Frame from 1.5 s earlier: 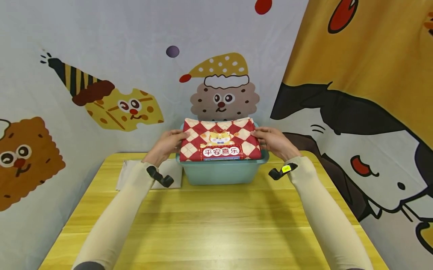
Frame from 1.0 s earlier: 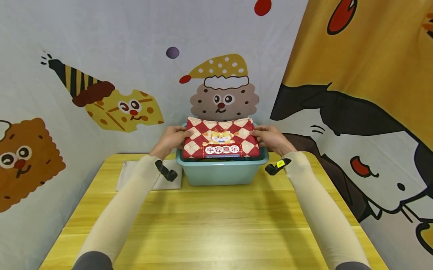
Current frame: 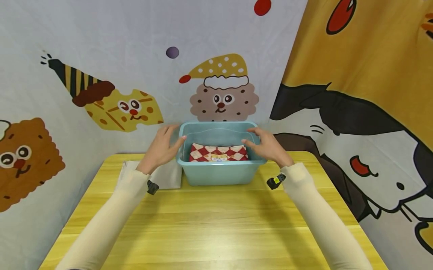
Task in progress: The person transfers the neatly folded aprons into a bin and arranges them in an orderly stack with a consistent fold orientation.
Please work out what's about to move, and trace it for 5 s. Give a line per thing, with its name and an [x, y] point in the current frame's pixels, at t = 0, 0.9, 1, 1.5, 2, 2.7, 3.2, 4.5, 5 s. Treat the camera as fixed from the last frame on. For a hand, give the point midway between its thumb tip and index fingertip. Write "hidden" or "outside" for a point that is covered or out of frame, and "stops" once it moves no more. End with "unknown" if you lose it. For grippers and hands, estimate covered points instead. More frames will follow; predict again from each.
left hand: [183, 131] [168, 146] [165, 147] [152, 152] [141, 157] [137, 163] [139, 169] [141, 176] [140, 181]
right hand: [246, 136] [217, 151] [214, 152] [194, 163] [175, 174] [156, 190] [159, 198] [167, 201] [166, 207]

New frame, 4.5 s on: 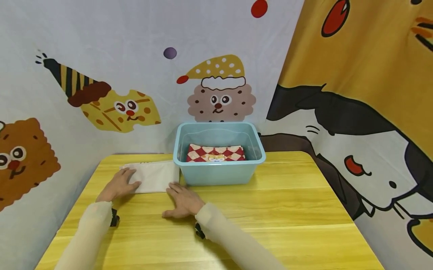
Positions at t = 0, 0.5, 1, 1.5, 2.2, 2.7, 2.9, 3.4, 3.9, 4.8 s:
white folded apron: [148, 177] [149, 181] [147, 186] [148, 192] [151, 200] [152, 203] [152, 205] [154, 209] [162, 214] [182, 211]
left hand: [138, 177] [137, 182] [137, 187] [137, 192] [139, 200] [140, 203] [141, 205] [142, 210] [149, 214] [168, 211]
right hand: [164, 202] [164, 208] [164, 215] [165, 220] [170, 230] [172, 233] [173, 235] unknown

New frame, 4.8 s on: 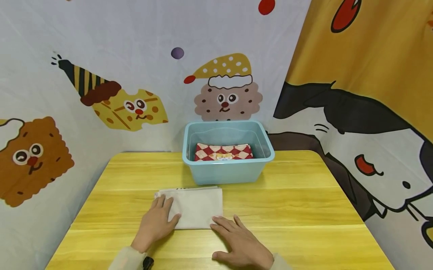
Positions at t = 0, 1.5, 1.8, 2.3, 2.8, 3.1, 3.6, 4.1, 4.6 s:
white folded apron: [189, 208] [219, 207] [220, 207] [220, 208] [220, 209] [220, 207] [221, 210] [223, 211] [221, 208]
left hand: [176, 208] [207, 207] [205, 209] [193, 201] [190, 201] [188, 200] [190, 204] [193, 206] [191, 200]
right hand: [212, 241] [247, 235] [246, 234] [249, 210] [252, 205] [252, 203] [251, 209] [251, 205] [250, 200]

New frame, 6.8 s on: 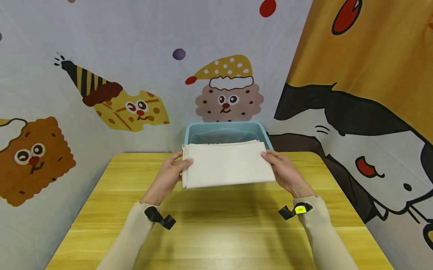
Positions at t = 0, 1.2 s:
white folded apron: [227, 164] [225, 141]
left hand: [192, 155] [194, 132]
right hand: [263, 152] [256, 131]

